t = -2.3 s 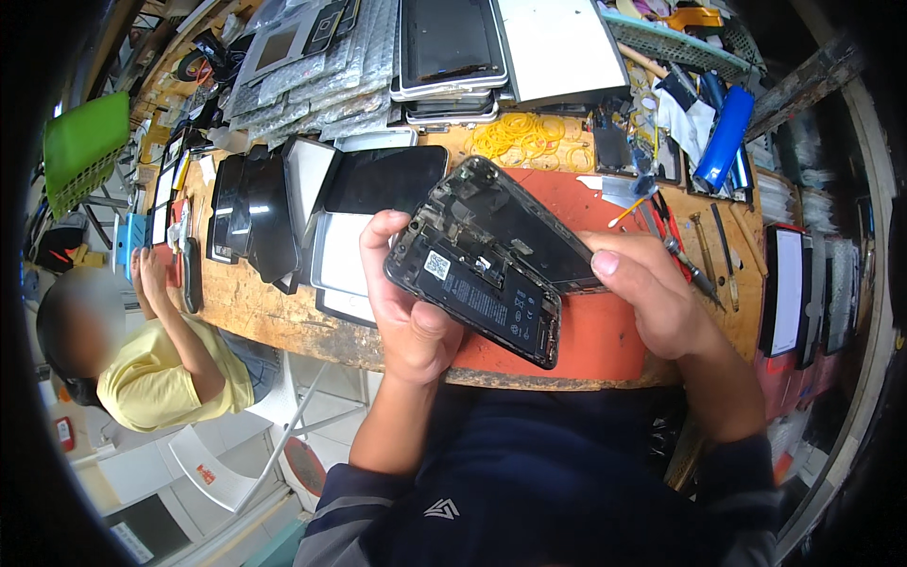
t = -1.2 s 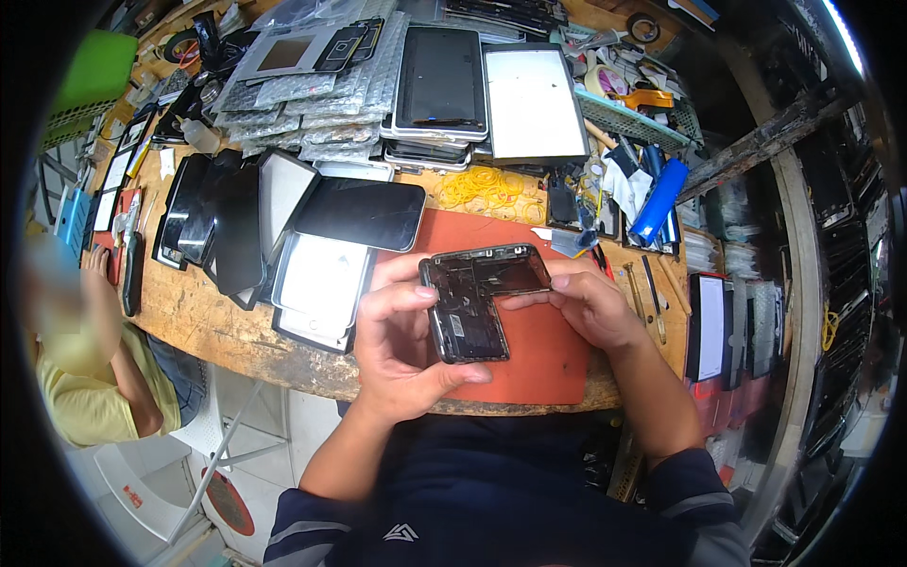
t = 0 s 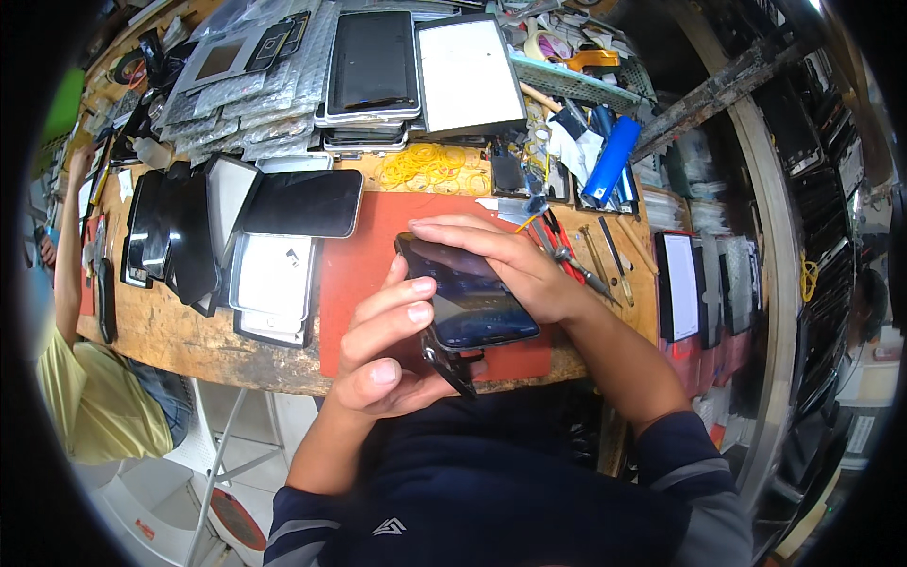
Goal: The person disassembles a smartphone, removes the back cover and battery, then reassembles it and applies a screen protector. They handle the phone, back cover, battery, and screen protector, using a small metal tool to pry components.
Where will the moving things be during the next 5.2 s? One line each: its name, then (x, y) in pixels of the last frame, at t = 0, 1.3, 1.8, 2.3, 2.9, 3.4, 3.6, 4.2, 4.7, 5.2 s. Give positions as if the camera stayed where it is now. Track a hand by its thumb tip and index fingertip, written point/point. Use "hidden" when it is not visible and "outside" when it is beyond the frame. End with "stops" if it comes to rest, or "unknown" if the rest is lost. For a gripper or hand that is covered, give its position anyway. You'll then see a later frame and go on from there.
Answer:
opened black smartphone: (461, 305) (390, 285) (391, 280) (390, 279) (391, 281) (416, 284) (417, 308) (419, 324) (426, 322) (412, 312)
left hand: (488, 375)/(399, 368) (331, 302)/(309, 202) (336, 301)/(314, 203) unknown
right hand: (463, 267)/(419, 232) (451, 342)/(422, 253) (442, 352)/(418, 256) (447, 353)/(423, 254) (466, 312)/(440, 243) (481, 261)/(443, 252) (473, 272)/(445, 271) (467, 272)/(446, 278) (619, 278)/(621, 259) (426, 354)/(404, 326)

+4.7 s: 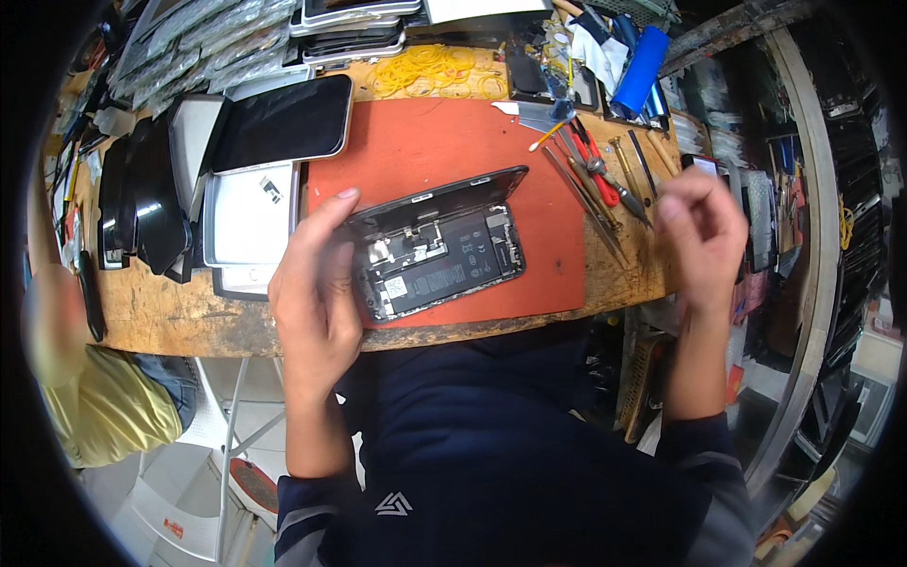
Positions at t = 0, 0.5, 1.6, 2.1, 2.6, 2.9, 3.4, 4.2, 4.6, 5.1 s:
opened black smartphone: (439, 252) (423, 241) (429, 245) (426, 240) (428, 241) (425, 236) (428, 237) (416, 245) (403, 248) (394, 253)
gold precision screwdriver: (591, 193) (591, 193) (581, 177) (655, 207) (585, 223) stops
bronze precision screwdriver: (628, 167) (628, 167) (628, 167) (628, 167) (628, 167) (608, 132) (673, 158) (456, 261) (425, 250) (447, 224)
left hand: (340, 243)/(347, 197) (344, 240)/(364, 192) (326, 243)/(328, 201) (330, 240)/(331, 194) (335, 240)/(328, 188) (328, 241)/(320, 189) (331, 240)/(333, 194) (350, 236)/(358, 228) (357, 239)/(367, 228) (358, 242)/(365, 230)
right hand: (660, 198)/(661, 177) (441, 291)/(413, 260) (594, 186)/(602, 186) (627, 189)/(641, 179) (590, 192)/(596, 182) (608, 148)/(618, 137) (657, 155)/(665, 149) (440, 248)/(436, 219) (414, 246)/(402, 219) (403, 255)/(381, 233)

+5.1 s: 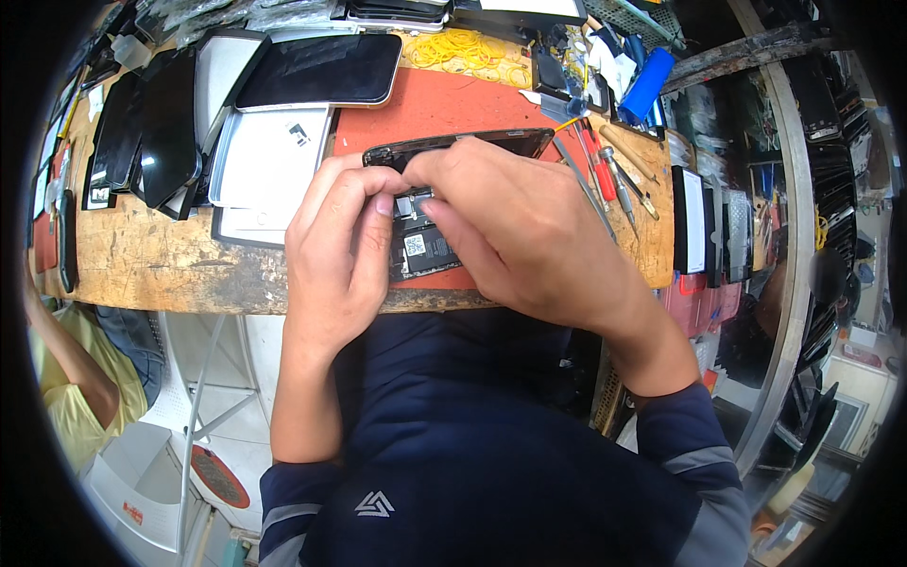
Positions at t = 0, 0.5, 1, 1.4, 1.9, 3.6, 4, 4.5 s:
opened black smartphone: (417, 213) (427, 227) (454, 206) (455, 204) (455, 200) (426, 214) (423, 217) (427, 235)
gold precision screwdriver: (597, 213) (597, 213) (597, 213) (597, 213) (597, 213) (482, 198) hidden hidden
bronze precision screwdriver: (498, 171) (527, 148) (558, 123) (590, 162) stops
right hand: (435, 208)/(422, 179) (470, 228)/(440, 201) (524, 152)/(508, 80) (600, 148)/(601, 134) (623, 158)/(628, 158) (446, 200)/(437, 163) (443, 202)/(425, 178) (457, 230)/(431, 213)

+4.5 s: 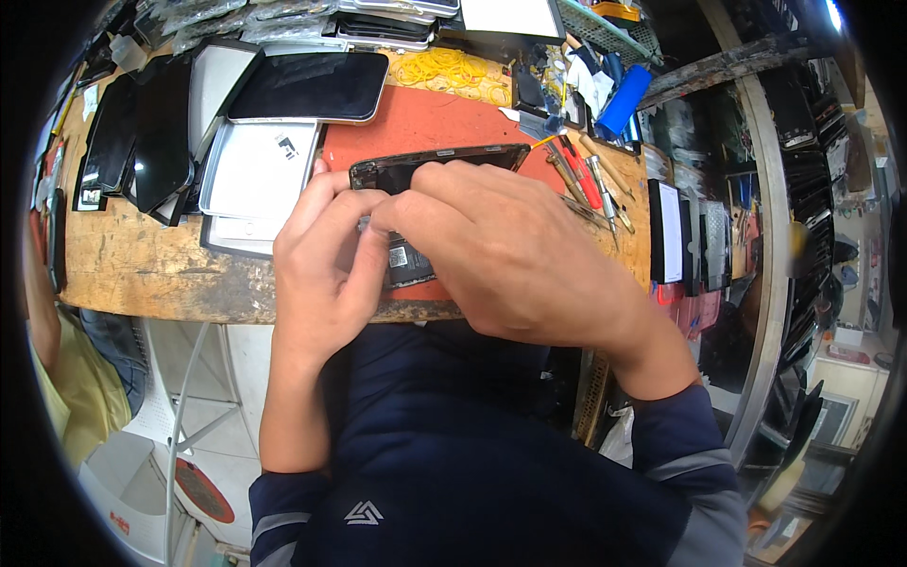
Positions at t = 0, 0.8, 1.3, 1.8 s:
opened black smartphone: (408, 248) (412, 226) (437, 215) (436, 215)
gold precision screwdriver: hidden (418, 213) (568, 138) (551, 153)
left hand: (372, 222)/(383, 206) (386, 234)/(392, 213) (382, 236)/(376, 236) (368, 221)/(367, 219)
right hand: (438, 242)/(413, 226) (449, 231)/(437, 197) (544, 143)/(571, 95) (556, 169)/(566, 158)

